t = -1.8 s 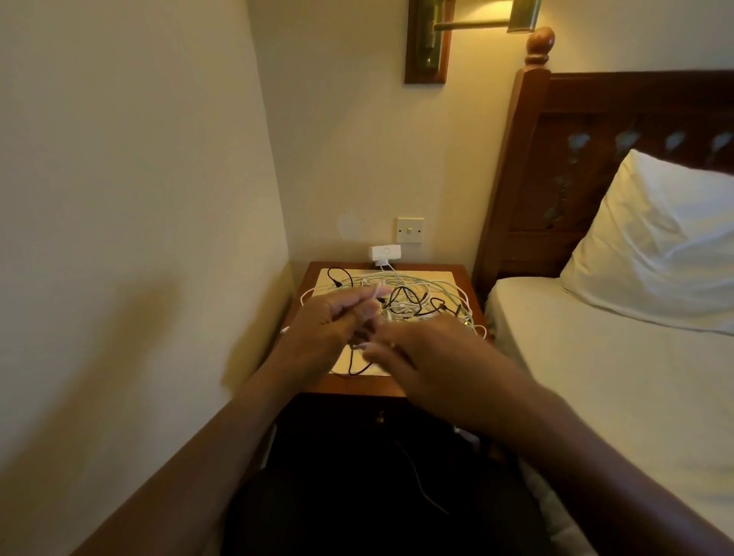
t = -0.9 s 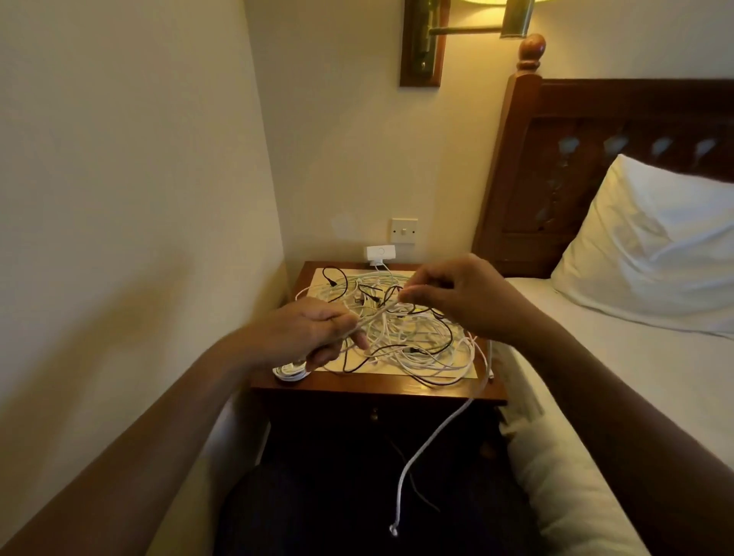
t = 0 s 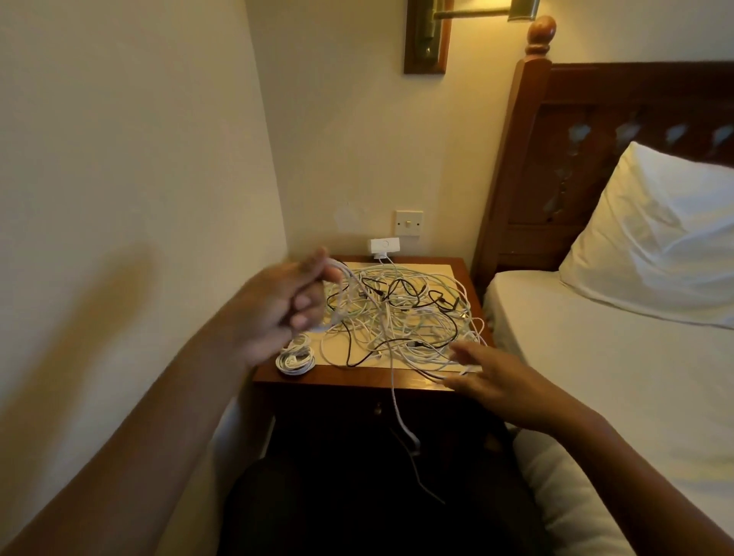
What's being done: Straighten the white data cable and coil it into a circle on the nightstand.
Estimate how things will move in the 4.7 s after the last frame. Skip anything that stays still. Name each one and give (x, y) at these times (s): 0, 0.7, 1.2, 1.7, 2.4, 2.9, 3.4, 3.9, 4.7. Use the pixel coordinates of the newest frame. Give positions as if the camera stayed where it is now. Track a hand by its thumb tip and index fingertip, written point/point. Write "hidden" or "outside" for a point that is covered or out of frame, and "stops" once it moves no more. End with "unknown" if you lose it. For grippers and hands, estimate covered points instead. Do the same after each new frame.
white data cable: (346, 287) (361, 348) (341, 321) (359, 358) (384, 390) (391, 407) (374, 400) (354, 388) (384, 397)
left hand: (320, 253)/(337, 282) (364, 324)/(376, 337) (329, 272)/(351, 273) (349, 333)/(360, 363) (366, 361)/(379, 383) (376, 377)/(399, 395) (369, 378)/(385, 385) (335, 362)/(355, 370) (366, 384)/(374, 397)
right hand: (446, 382)/(441, 348) (366, 359)/(363, 368) (357, 388)/(344, 385) (433, 329)/(421, 326) (400, 386)/(400, 379) (398, 412)/(376, 410) (381, 423)/(376, 428) (402, 429)/(392, 440) (426, 427)/(422, 402)

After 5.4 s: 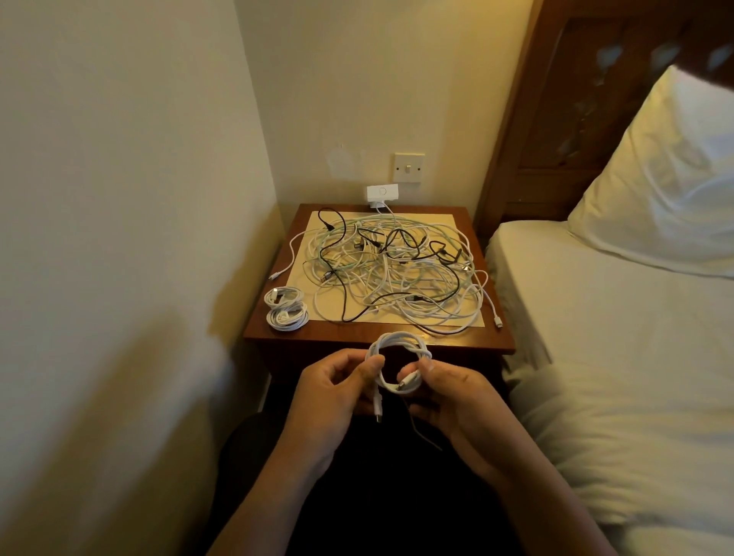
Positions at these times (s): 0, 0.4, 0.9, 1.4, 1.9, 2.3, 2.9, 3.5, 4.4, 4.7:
white data cable: (399, 362) (397, 366) (388, 367) (386, 375) (391, 373) (385, 383) (369, 377) (382, 392) (367, 386) (382, 383)
left hand: (379, 358)/(389, 358) (375, 365)/(381, 356) (394, 376)/(379, 353) (392, 400)/(393, 392) (375, 363)/(395, 367) (378, 363)/(394, 358) (370, 376)/(375, 357) (413, 403)/(403, 371) (362, 352)/(399, 357) (367, 353)/(403, 352)
right hand: (421, 358)/(397, 376) (410, 366)/(395, 384) (404, 378)/(384, 388) (409, 375)/(402, 370) (413, 367)/(406, 358) (402, 380)/(393, 357) (400, 383)/(388, 380) (410, 355)/(409, 346) (379, 388)/(374, 364) (388, 370)/(404, 360)

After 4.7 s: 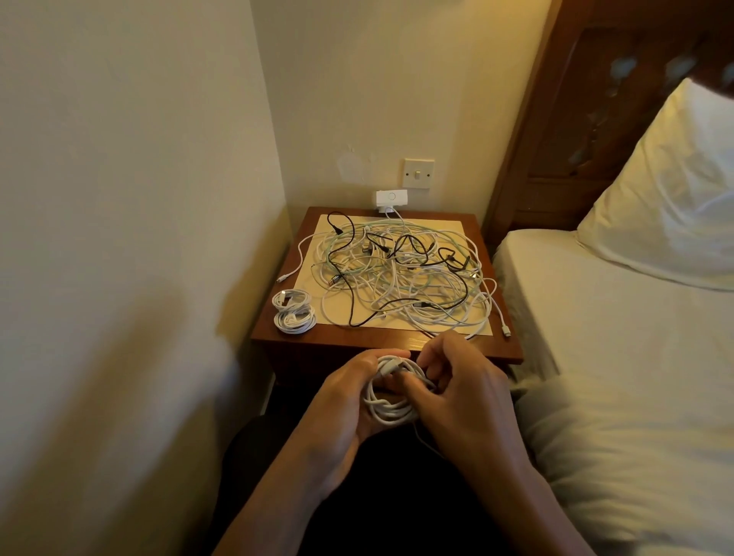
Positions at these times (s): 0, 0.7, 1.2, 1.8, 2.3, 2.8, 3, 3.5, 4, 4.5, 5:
white data cable: (392, 391) (390, 388) (414, 411) (397, 382) (393, 375) (313, 299) (295, 294) (292, 303) stops
off-white USB data cable: hidden hidden hidden hidden hidden hidden hidden (416, 297) (471, 57) outside (417, 107)
left hand: (377, 360)/(414, 360) (370, 371)/(381, 356) (398, 402)/(400, 388) (374, 384)/(389, 374) (379, 380)/(378, 358) (303, 298)/(299, 290) (289, 286)/(282, 288) (294, 274)/(290, 266) (369, 181)/(351, 158) outside (245, 74)/(260, 91)
right hand: (398, 378)/(416, 368) (422, 368)/(414, 363) (416, 380)/(410, 368) (418, 386)/(403, 378) (415, 370)/(416, 360) (425, 336)/(421, 320) (434, 314)/(430, 302) (419, 296)/(420, 299) (467, 51)/(456, 41) outside (572, 143)/(564, 168)

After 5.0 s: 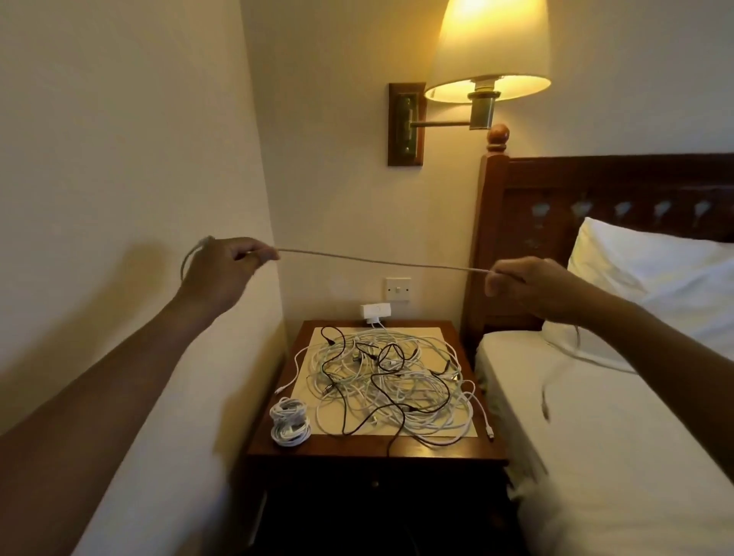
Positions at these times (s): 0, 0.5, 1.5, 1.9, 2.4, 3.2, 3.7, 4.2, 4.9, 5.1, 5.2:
off-white USB data cable: (384, 263) (428, 336) (383, 401) (428, 415) (367, 332) (425, 426) (387, 356) (385, 323) (366, 354) (371, 336) (354, 339)
left hand: (268, 248)/(277, 258) (396, 295)/(392, 320) (382, 343)/(379, 364) (357, 355)/(358, 381) (245, 294)/(254, 300) (368, 373)/(374, 386) (364, 375)/(369, 394) (341, 333)/(358, 349) (355, 347)/(378, 374) (330, 310)/(359, 324) (327, 294)/(357, 298)
right hand: (494, 280)/(492, 296) (453, 348)/(447, 316) (397, 373)/(390, 379) (394, 342)/(387, 356) (467, 371)/(454, 384) (408, 339)/(399, 353) (406, 339)/(392, 334) (406, 323)/(396, 323) (377, 332)/(382, 338) (392, 349)/(377, 360) (374, 390)/(360, 407)

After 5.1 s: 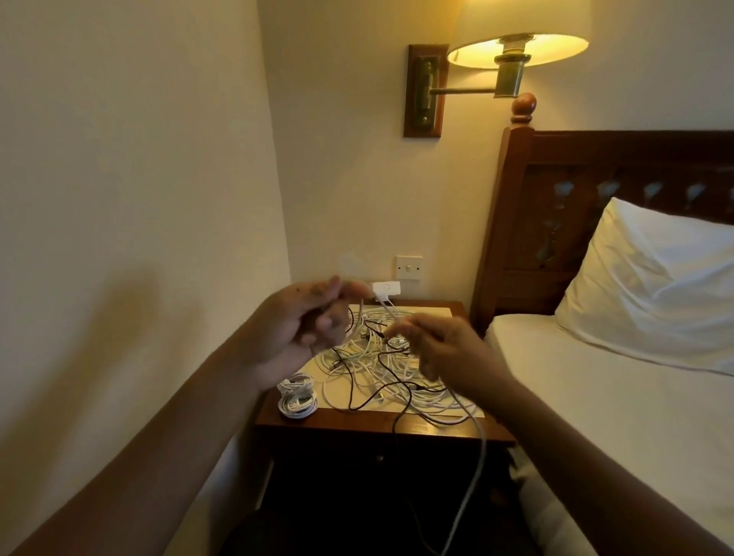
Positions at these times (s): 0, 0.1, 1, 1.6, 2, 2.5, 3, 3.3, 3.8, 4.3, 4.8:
off-white USB data cable: (383, 312) (366, 314) (318, 307) (360, 348) (362, 330) (371, 376) (356, 337) (370, 364) (346, 359) (339, 366) (373, 394)
left hand: (341, 283)/(371, 299) (338, 266)/(370, 272) (260, 256)/(277, 266) (349, 315)/(365, 335) (342, 295)/(367, 294) (363, 371)/(381, 403) (363, 302)/(376, 301) (357, 358)/(351, 380) (341, 354)/(335, 375) (348, 342)/(344, 366) (372, 359)/(375, 394)
right hand: (404, 326)/(388, 337) (383, 367)/(368, 384) (443, 430)/(423, 422) (436, 423)/(431, 372) (390, 391)/(374, 396) (392, 343)/(391, 342) (356, 391)/(348, 399) (434, 355)/(428, 358) (440, 379)/(427, 387) (436, 382)/(419, 386) (389, 385)/(387, 396)

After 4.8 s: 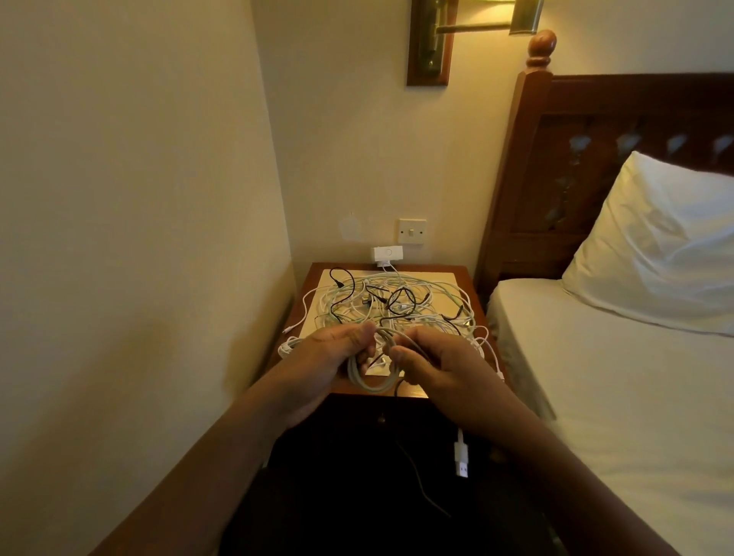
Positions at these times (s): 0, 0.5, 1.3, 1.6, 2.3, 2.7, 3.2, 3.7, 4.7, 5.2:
off-white USB data cable: (375, 359) (353, 351) (389, 366) (353, 349) (390, 344) (394, 357) (397, 355) (395, 362) (388, 384) (391, 391)
left hand: (373, 323)/(377, 358) (343, 325)/(356, 339) (378, 341)/(385, 344) (336, 323)/(341, 327) (370, 351)/(383, 359) (375, 361)/(385, 371) (379, 362)/(385, 370) (376, 367)/(384, 374) (384, 392)/(381, 383) (399, 393)/(397, 374)
right hand: (392, 350)/(389, 361) (432, 358)/(415, 363) (376, 373)/(365, 367) (388, 393)/(373, 405) (409, 364)/(403, 357) (420, 358)/(409, 352) (436, 349)/(418, 345) (407, 365)/(394, 371) (409, 382)/(393, 380) (409, 372)/(394, 359)

